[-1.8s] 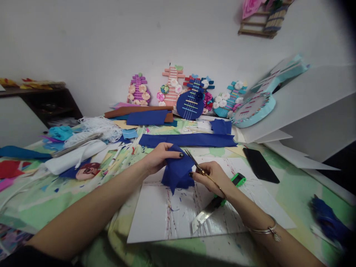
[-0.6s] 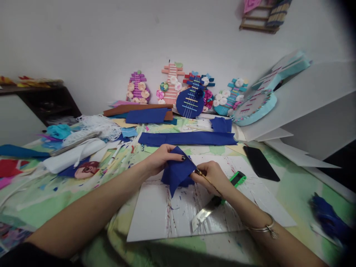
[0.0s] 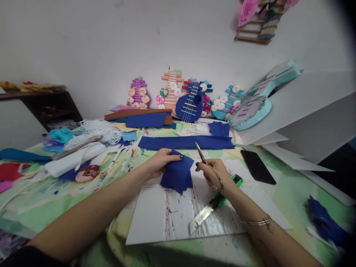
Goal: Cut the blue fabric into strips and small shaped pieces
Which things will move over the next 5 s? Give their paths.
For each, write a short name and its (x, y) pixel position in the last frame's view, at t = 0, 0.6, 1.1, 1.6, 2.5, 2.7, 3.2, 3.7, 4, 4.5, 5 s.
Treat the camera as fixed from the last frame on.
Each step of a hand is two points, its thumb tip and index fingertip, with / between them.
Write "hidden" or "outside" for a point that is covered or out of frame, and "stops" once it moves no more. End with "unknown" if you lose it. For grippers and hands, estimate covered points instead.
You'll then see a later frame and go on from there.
gold-handled scissors: (206, 165) (205, 163) (205, 163) (204, 163) (208, 162) (210, 160) (217, 158) (204, 166) (205, 165) (200, 169) (205, 165)
blue fabric piece: (179, 172) (170, 178) (170, 178) (170, 178) (170, 178) (170, 178) (170, 178) (170, 178) (170, 178) hidden hidden
folded blue fabric piece: hidden hidden (158, 143) (158, 140) (190, 162) (191, 163) (183, 160) (186, 171) (187, 168) (181, 169) (181, 171)
left hand: (184, 158)/(182, 158) (170, 153)/(170, 149) (154, 148)/(158, 145) (153, 142)/(155, 142) (189, 169)/(187, 168) (187, 164)/(185, 163) (177, 155)/(174, 154) (183, 157)/(180, 156) (188, 159)/(190, 157) (186, 156)/(187, 153) (187, 159)/(187, 160)
right hand: (198, 165)/(198, 172) (197, 163)/(197, 169) (197, 164)/(197, 169) (195, 165)/(197, 171) (196, 162)/(199, 166) (201, 160)/(202, 165) (206, 157)/(206, 159) (194, 170)/(201, 175) (195, 168)/(201, 174) (189, 174)/(195, 178) (195, 171)/(194, 173)

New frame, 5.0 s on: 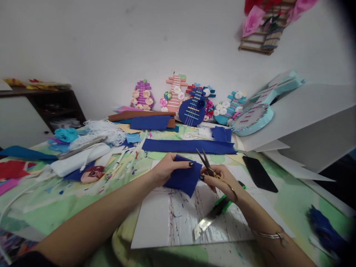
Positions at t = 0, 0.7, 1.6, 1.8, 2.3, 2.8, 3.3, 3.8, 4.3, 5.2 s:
gold-handled scissors: (210, 171) (206, 179) (206, 180) (205, 180) (205, 181) (205, 181) (204, 182) (202, 181) (205, 175) (205, 177)
folded blue fabric piece: (186, 176) (183, 179) (182, 179) (181, 180) (181, 178) (181, 179) (180, 182) (180, 182) (180, 185) (185, 177)
left hand: (193, 165)/(192, 165) (190, 168)/(189, 167) (189, 169)/(186, 167) (189, 168)/(187, 167) (188, 168)/(186, 166) (188, 168)/(186, 166) (190, 173)/(192, 170) (190, 173)/(192, 169) (192, 175)/(192, 173) (190, 164)/(192, 166)
right hand: (200, 177)/(199, 178) (200, 186)/(197, 186) (199, 186)/(202, 191) (198, 185)/(204, 191) (197, 184)/(208, 190) (195, 186)/(207, 190) (193, 186)/(207, 190) (193, 185)/(205, 192) (196, 178)/(197, 183) (200, 184)/(200, 186)

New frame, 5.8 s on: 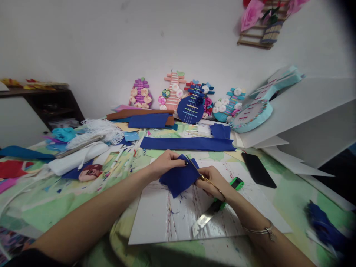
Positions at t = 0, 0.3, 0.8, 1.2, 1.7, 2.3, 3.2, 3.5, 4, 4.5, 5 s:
folded blue fabric piece: (181, 177) (181, 177) (180, 178) (181, 178) (181, 180) (182, 179) (181, 190) (180, 184) (183, 176) (183, 180) (181, 181)
left hand: (188, 165)/(190, 168) (188, 164)/(189, 167) (188, 164)/(189, 167) (188, 165)/(189, 168) (189, 167)/(190, 170) (189, 163)/(190, 165) (185, 160)/(196, 163) (191, 181)/(195, 171) (188, 164)/(187, 161) (187, 170)/(189, 169) (188, 173)/(190, 172)
right hand: (196, 182)/(196, 186) (195, 180)/(196, 185) (194, 181)/(198, 185) (195, 181)/(198, 184) (193, 181)/(199, 186) (192, 176)/(198, 182) (198, 185)/(200, 185) (197, 182)/(195, 181) (197, 179)/(197, 179) (199, 184)/(204, 187) (200, 183)/(206, 187)

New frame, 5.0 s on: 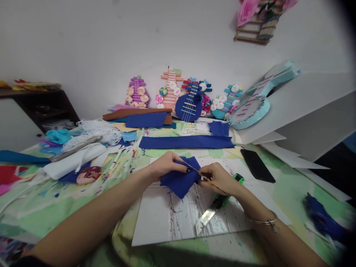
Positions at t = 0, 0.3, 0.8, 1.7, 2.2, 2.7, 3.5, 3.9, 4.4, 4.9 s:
gold-handled scissors: (203, 177) (203, 177) (203, 179) (203, 172) (206, 168) (203, 175) (202, 175) (210, 165) (216, 160) (203, 174)
folded blue fabric piece: (183, 180) (182, 182) (182, 182) (184, 182) (186, 178) (184, 182) (184, 180) (188, 177) (189, 168) (184, 195)
left hand: (189, 172)/(191, 170) (189, 173)/(191, 172) (189, 174)/(191, 173) (191, 173)/(191, 171) (190, 168)/(190, 167) (190, 170)/(191, 168) (190, 170)/(191, 169) (189, 163)/(188, 163) (178, 152)/(180, 155) (196, 187)/(197, 181)
right hand: (201, 181)/(208, 184) (201, 182)/(206, 186) (200, 182)/(204, 186) (196, 179)/(200, 180) (199, 175)/(201, 176) (196, 181)/(207, 182) (195, 179)/(205, 183) (198, 169)/(197, 167) (204, 168)/(212, 172) (194, 184)/(200, 184)

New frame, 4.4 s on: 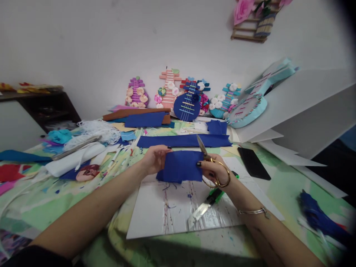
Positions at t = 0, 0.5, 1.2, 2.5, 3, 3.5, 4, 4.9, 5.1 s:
gold-handled scissors: (208, 158) (196, 172) (196, 170) (199, 168) (196, 170) stops
folded blue fabric piece: (182, 166) (177, 193) (177, 192) (174, 169) (172, 167) (172, 167) (171, 167) (171, 170) (172, 172)
left hand: (172, 151)/(174, 154) (189, 184)/(190, 179) (188, 184)/(181, 184) (181, 162)/(181, 160) (179, 155)/(176, 154) (178, 156)/(176, 155) (178, 156)/(176, 154) (180, 159)/(179, 157) (181, 162)/(183, 159)
right hand: (197, 166)/(205, 170) (187, 181)/(193, 182) (187, 177)/(189, 175) (191, 175)/(190, 176) (190, 178)/(190, 181) (189, 176)/(192, 182) (189, 175)/(191, 183) (186, 176)/(190, 182) (186, 176)/(189, 181)

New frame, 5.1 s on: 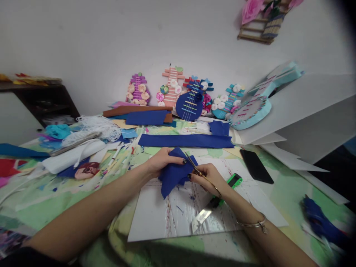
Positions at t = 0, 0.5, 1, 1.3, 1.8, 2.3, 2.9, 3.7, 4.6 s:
left hand: (186, 162)/(186, 158) (186, 163)/(187, 160) (186, 162)/(187, 160) (187, 163)/(188, 161) (187, 160)/(187, 163) (184, 157)/(184, 162) (186, 162)/(187, 166) stops
right hand: (190, 176)/(192, 182) (190, 175)/(195, 184) (189, 175)/(198, 184) (192, 168)/(193, 175) (192, 169)/(193, 172) (189, 173)/(195, 181) (187, 175)/(197, 184) (187, 175)/(193, 183) (186, 174)/(196, 184)

